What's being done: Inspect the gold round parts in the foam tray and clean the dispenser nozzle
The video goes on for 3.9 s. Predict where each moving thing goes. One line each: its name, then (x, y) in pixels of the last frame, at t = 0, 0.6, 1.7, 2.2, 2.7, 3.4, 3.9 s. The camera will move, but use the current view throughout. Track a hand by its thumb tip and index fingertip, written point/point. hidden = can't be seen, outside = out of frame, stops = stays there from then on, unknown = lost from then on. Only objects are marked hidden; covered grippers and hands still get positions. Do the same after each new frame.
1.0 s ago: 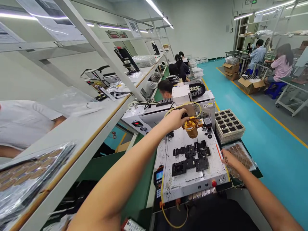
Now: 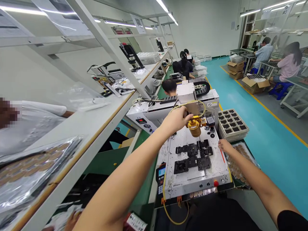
right hand: (216, 146)/(218, 144) (213, 139)/(215, 139) (216, 142)/(218, 141) (216, 144)/(218, 143) (216, 143)/(217, 142) (216, 146)/(218, 147) (212, 142)/(214, 143)

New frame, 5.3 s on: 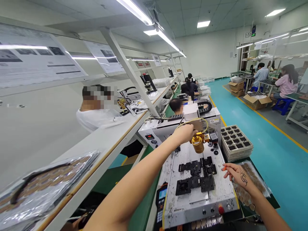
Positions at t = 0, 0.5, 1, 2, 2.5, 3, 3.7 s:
orange stick tool: (225, 167) (227, 167) (228, 161) (223, 164) (221, 165) (219, 165) (203, 157)
left hand: (198, 131)/(192, 134) (199, 130)/(194, 129) (196, 134)/(194, 132) (197, 131)/(190, 135) (198, 133)/(194, 132) (198, 139)/(193, 139) (200, 142)/(194, 141)
right hand: (226, 168)/(222, 167) (224, 164)/(226, 171) (225, 161)/(224, 165) (225, 170)/(223, 167) (224, 170)/(221, 169) (222, 171)/(220, 170) (199, 157)/(198, 161)

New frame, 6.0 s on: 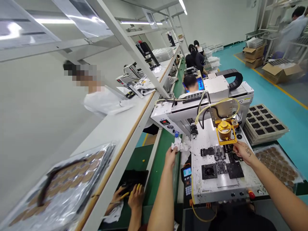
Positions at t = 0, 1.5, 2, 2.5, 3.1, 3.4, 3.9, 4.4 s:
orange stick tool: (231, 150) (247, 154) (256, 164) (256, 161) (272, 161) (251, 146) (227, 140) (225, 140)
white wiping cloth: (182, 149) (184, 152) (185, 149) (182, 154) (225, 122) stops
left hand: (177, 143)/(176, 143) (176, 142)/(175, 142) (181, 138)/(181, 138) (164, 147)/(171, 141) (227, 126)/(227, 119) (233, 125)/(223, 122) (227, 126)/(216, 122) (229, 126)/(217, 123)
right hand: (231, 143)/(233, 147) (248, 156)/(246, 158) (254, 163)/(251, 164) (256, 159)/(252, 161) (272, 160)/(264, 162) (253, 148)/(246, 152) (225, 140)/(226, 147) (222, 139)/(223, 146)

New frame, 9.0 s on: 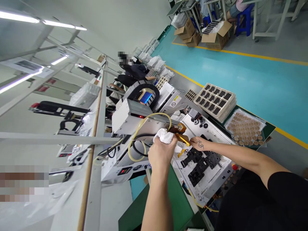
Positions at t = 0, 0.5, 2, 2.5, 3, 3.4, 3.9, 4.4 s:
orange stick tool: hidden hidden (212, 145) (214, 145) (219, 142) (224, 141) (223, 148) (223, 145)
white wiping cloth: (165, 137) (166, 136) (111, 173) (132, 170) (172, 138) (141, 198) outside (140, 226)
gold dispenser cap with yellow hose: hidden hidden (117, 154) (133, 152) (178, 125) (192, 139) stops
translucent glue syringe: hidden hidden (146, 165) (160, 161) (164, 173) (167, 182) hidden hidden
left hand: (174, 136)/(164, 139) (175, 135)/(166, 138) (116, 170)/(116, 173) (135, 166)/(139, 164) (178, 135)/(171, 131) (134, 195)/(141, 180) outside/(150, 229) (134, 230)/(130, 226)
right hand: (186, 146)/(191, 147) (188, 146)/(192, 146) (214, 147)/(215, 151) (216, 148)/(218, 151) (222, 145)/(223, 148) (227, 144)/(228, 147) (226, 153)/(226, 151) (227, 151)/(228, 146)

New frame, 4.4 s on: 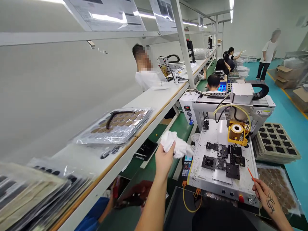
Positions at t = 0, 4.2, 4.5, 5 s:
orange stick tool: (251, 175) (248, 167) stops
right hand: (254, 183)/(251, 181) outside outside outside

